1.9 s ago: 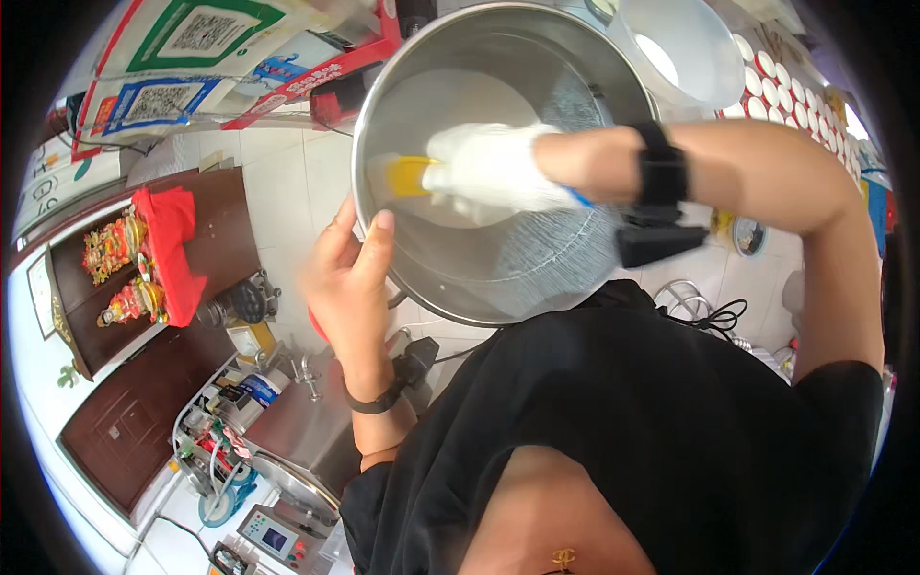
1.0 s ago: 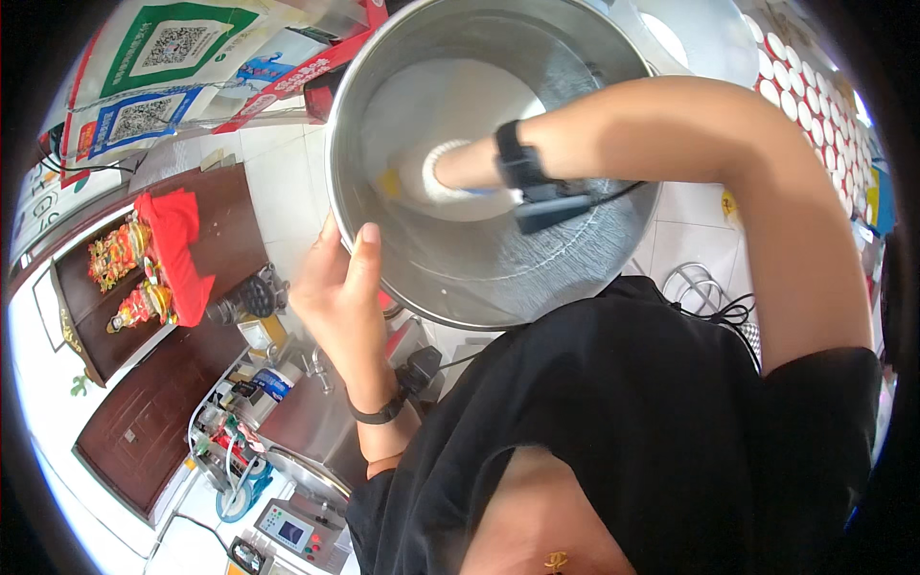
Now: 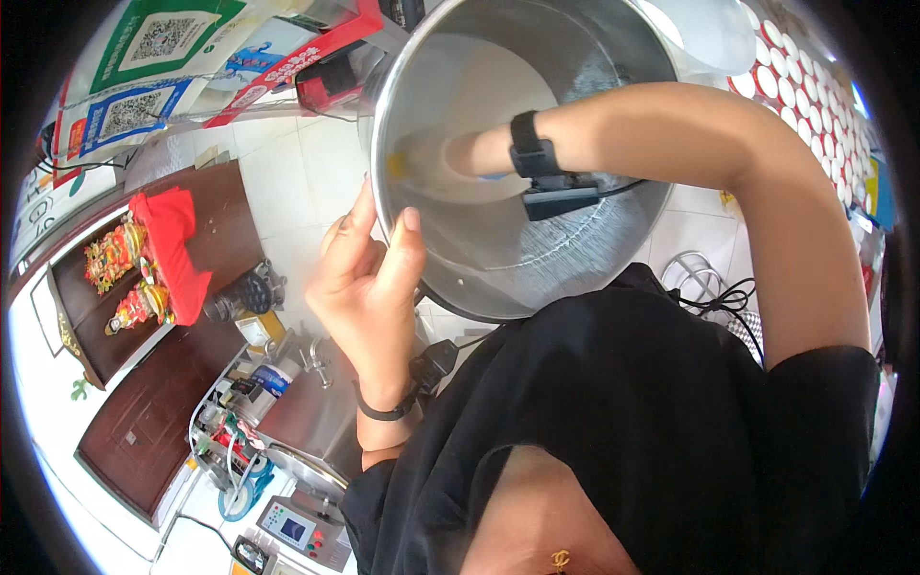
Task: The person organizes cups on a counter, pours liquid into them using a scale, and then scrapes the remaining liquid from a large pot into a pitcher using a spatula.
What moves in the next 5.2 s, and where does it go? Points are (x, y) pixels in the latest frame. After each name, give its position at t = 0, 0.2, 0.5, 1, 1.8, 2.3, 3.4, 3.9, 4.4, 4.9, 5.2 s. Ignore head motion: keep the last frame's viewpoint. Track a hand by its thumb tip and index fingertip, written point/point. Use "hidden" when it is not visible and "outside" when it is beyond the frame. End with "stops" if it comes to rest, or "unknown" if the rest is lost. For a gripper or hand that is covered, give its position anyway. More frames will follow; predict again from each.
large stainless steel pot: (517, 151) (532, 143) (531, 146) (531, 147) (523, 152) (528, 155) (532, 155) (534, 153) (542, 149) (532, 146) (518, 149)
yellow spatula with white blade: (398, 164) hidden hidden hidden hidden hidden hidden hidden hidden (551, 54) (507, 20)
left hand: (408, 220)/(366, 180) (415, 214)/(372, 171) (421, 217)/(377, 175) (415, 214)/(370, 169) (409, 223)/(366, 183) (417, 224)/(372, 180) (424, 224)/(377, 179) (421, 220)/(378, 174) (425, 215)/(382, 168) (433, 195)/(386, 145) (431, 201)/(383, 149)
right hand: (422, 186)/(416, 179) (419, 126)/(415, 118) (446, 72)/(445, 65) (432, 72)/(431, 68) (423, 115)/(416, 107) (455, 61)/(462, 61) (450, 81)/(447, 75) (463, 44)/(460, 40) (432, 184)/(430, 176) (575, 75)/(584, 71) (517, 41)/(523, 38)

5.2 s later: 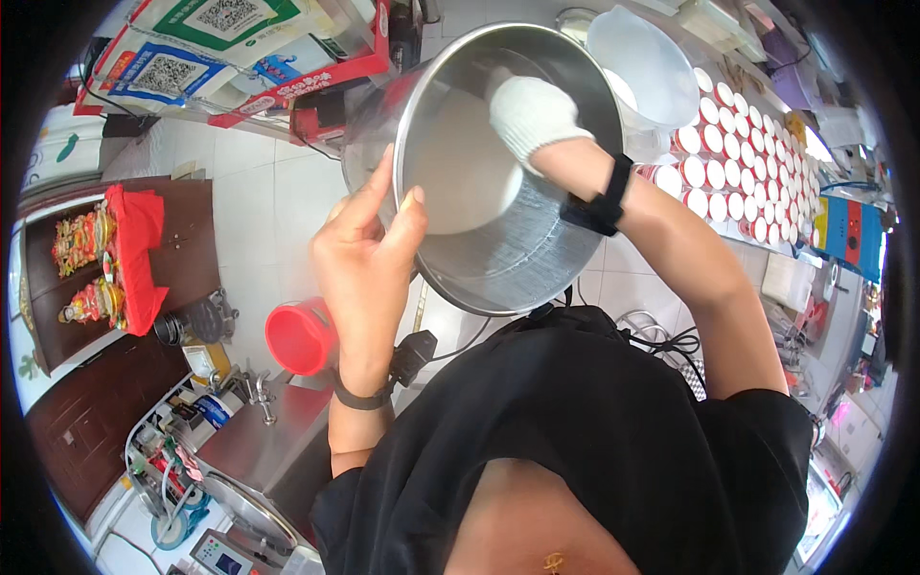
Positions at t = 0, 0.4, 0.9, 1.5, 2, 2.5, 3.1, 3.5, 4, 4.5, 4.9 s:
large stainless steel pot: (492, 168) (485, 164) (470, 173) (425, 194) (410, 211) (437, 208) (475, 201) (478, 195) (481, 193) (496, 188) (487, 187)
yellow spatula with white blade: (492, 76) (487, 93) (482, 114) (517, 157) (544, 195) (514, 176) (467, 216) (416, 245) (433, 266) (463, 267) (375, 218)
left hand: (416, 203)/(384, 156) (420, 195)/(389, 149) (402, 193)/(372, 152) (398, 190)/(377, 144) (409, 182)/(391, 139) (418, 192)/(399, 144) (398, 205)/(369, 163) (389, 196)/(355, 166) (397, 200)/(366, 162) (415, 206)/(382, 159) (410, 205)/(375, 165)
right hand: (497, 94)/(502, 93) (467, 105)/(469, 102) (508, 113)/(505, 110) (488, 142)/(489, 136) (557, 188)/(560, 180) (522, 167)/(521, 159) (483, 214)/(494, 208) (424, 243)/(424, 239) (477, 262)/(473, 255) (486, 254)/(495, 250) (399, 224)/(406, 224)

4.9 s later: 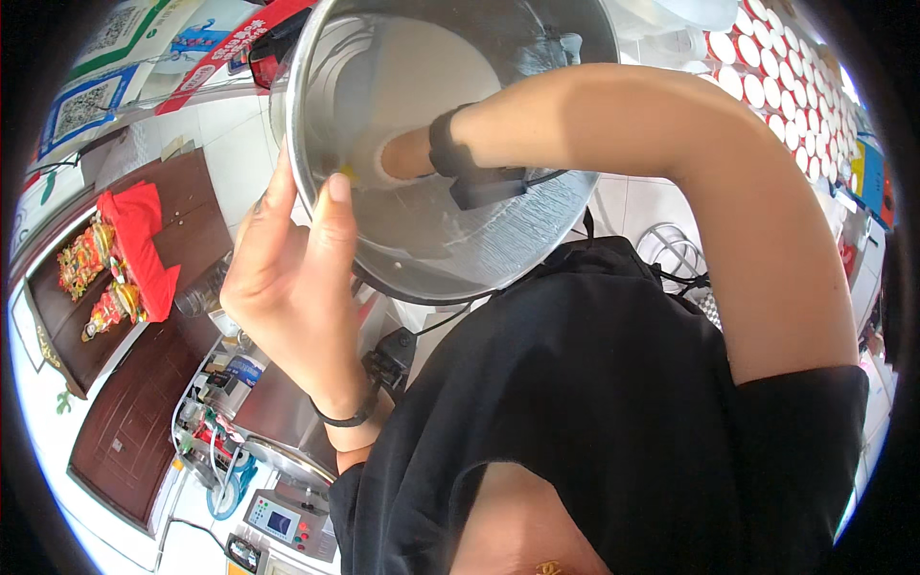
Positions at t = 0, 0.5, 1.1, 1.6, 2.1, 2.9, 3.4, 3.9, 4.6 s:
large stainless steel pot: (448, 137) (463, 126) (450, 105) (459, 105) outside hidden hidden hidden hidden
yellow spatula with white blade: (346, 172) (355, 144) (433, 58) outside hidden hidden hidden hidden hidden
left hand: (344, 185)/(290, 146) (350, 186)/(298, 141) (307, 171)/(269, 139) (237, 176)/(189, 125) unknown
right hand: (374, 174)/(385, 170) (373, 152)/(378, 146) (480, 69)/(474, 59) outside unknown

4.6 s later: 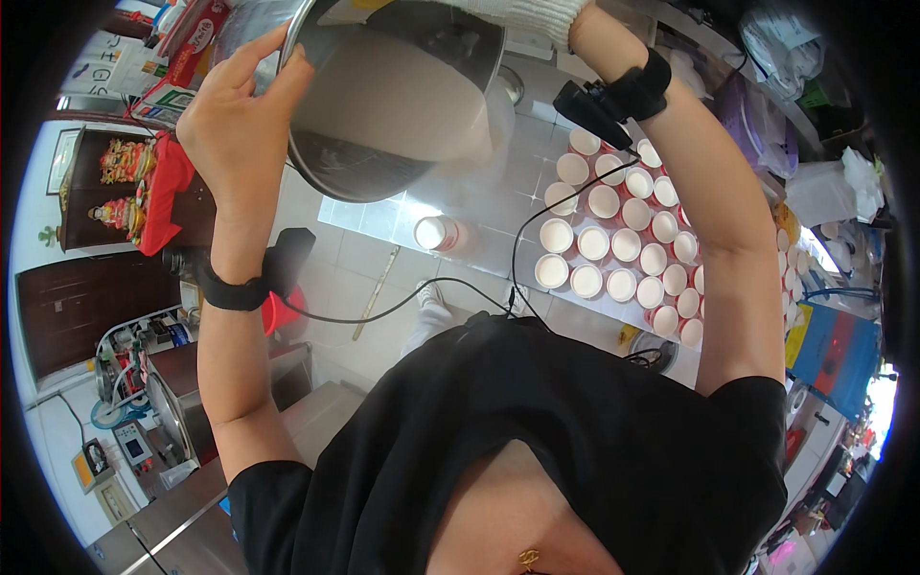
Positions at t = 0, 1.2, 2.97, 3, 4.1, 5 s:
large stainless steel pot: (388, 89) (353, 116) (354, 119) (356, 121) (349, 132) (335, 129)
yellow spatula with white blade: (367, 4) (345, 81) (502, 93) (496, 97) (598, 44) (501, 155)
left hand: (301, 57)/(279, 29) (300, 76)/(285, 52) (312, 59)/(297, 35) (309, 60)/(294, 36) (301, 60)/(285, 36) (307, 51)/(302, 19)
right hand: outside (325, 75)/(323, 66) (516, 104)/(513, 99) (511, 106)/(509, 102) (559, 80)/(569, 90) (504, 173)/(497, 167)

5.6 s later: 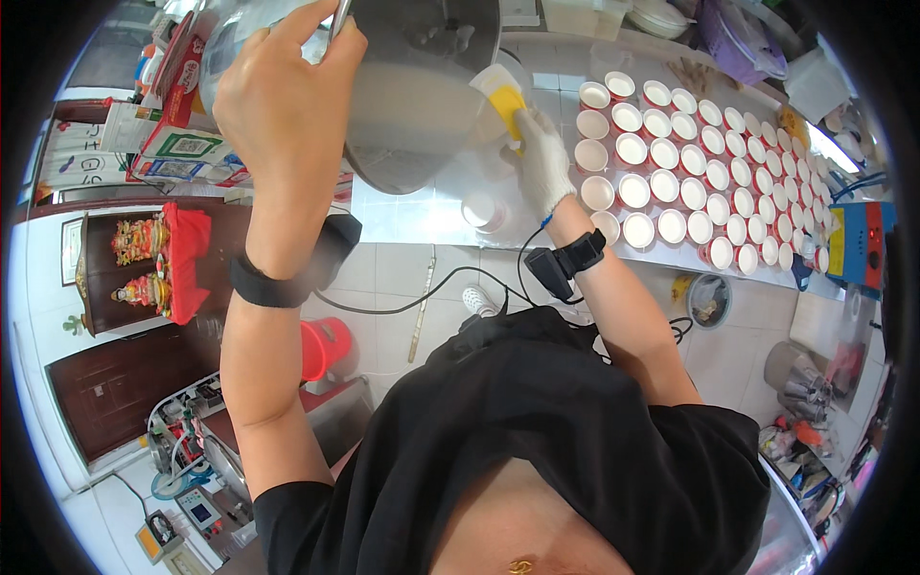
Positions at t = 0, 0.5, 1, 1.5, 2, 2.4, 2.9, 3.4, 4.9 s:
large stainless steel pot: (395, 75) (398, 67) (400, 66) (390, 65) (385, 75) (384, 53) (378, 63) (374, 66) (352, 47)
yellow spatula with white blade: (506, 103) (480, 128) (462, 138) (435, 156) (497, 148) (427, 74) (540, 49) (520, 76) (501, 82)
left hand: (352, 28)/(327, 1) (337, 38)/(319, 9) (325, 39)/(299, 18) (312, 43)/(279, 26) (314, 38)/(287, 20) (306, 48)/(285, 24) (305, 48)/(281, 26) (293, 49)/(270, 29) (316, 106)/(302, 62)
right hand: (518, 112)/(511, 109) (496, 137)/(485, 140) (485, 145)/(474, 147) (454, 164)/(449, 166) (514, 157)/(506, 160) (455, 79)/(454, 81) (537, 60)/(520, 60) (511, 96)/(503, 93) (503, 113)/(496, 103)

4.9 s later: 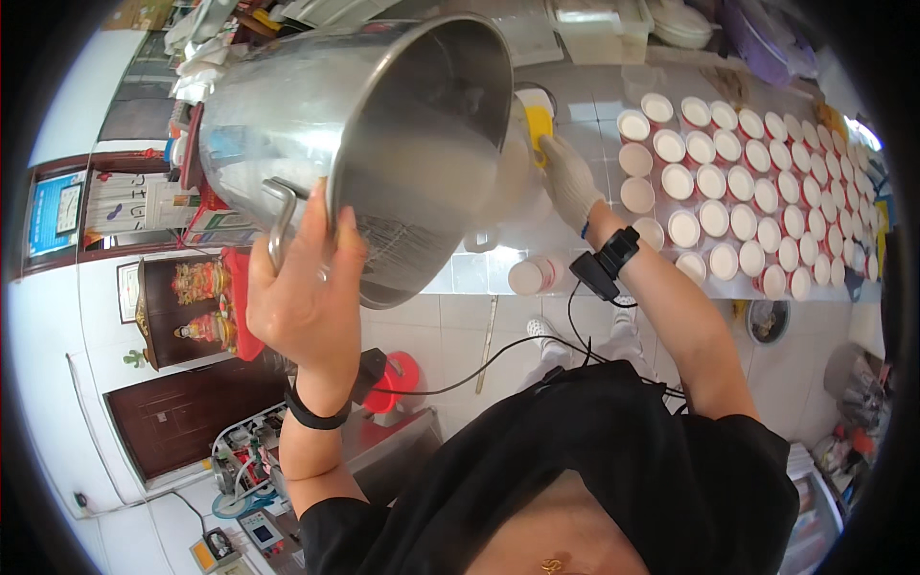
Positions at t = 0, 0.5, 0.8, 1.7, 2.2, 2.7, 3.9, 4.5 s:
large stainless steel pot: (367, 151) (387, 145) (389, 141) (385, 153) (372, 170) (374, 165) (385, 174) hidden
yellow spatula with white blade: (539, 125) (541, 123) (547, 120) (340, 103) hidden hidden hidden hidden
left hand: (345, 217)/(318, 181) (349, 233)/(338, 183) (359, 244)/(355, 195) (327, 251)/(278, 226) (332, 298)/(299, 257) (335, 296)/(300, 257) (359, 303)/(326, 246) unknown
right hand: (546, 159)/(537, 148) (548, 158)/(539, 147) (554, 159)/(545, 149) (372, 99)/(381, 94) (296, 72)/(299, 69) (284, 205)/(287, 201) (275, 224)/(270, 220) (295, 140)/(289, 132)

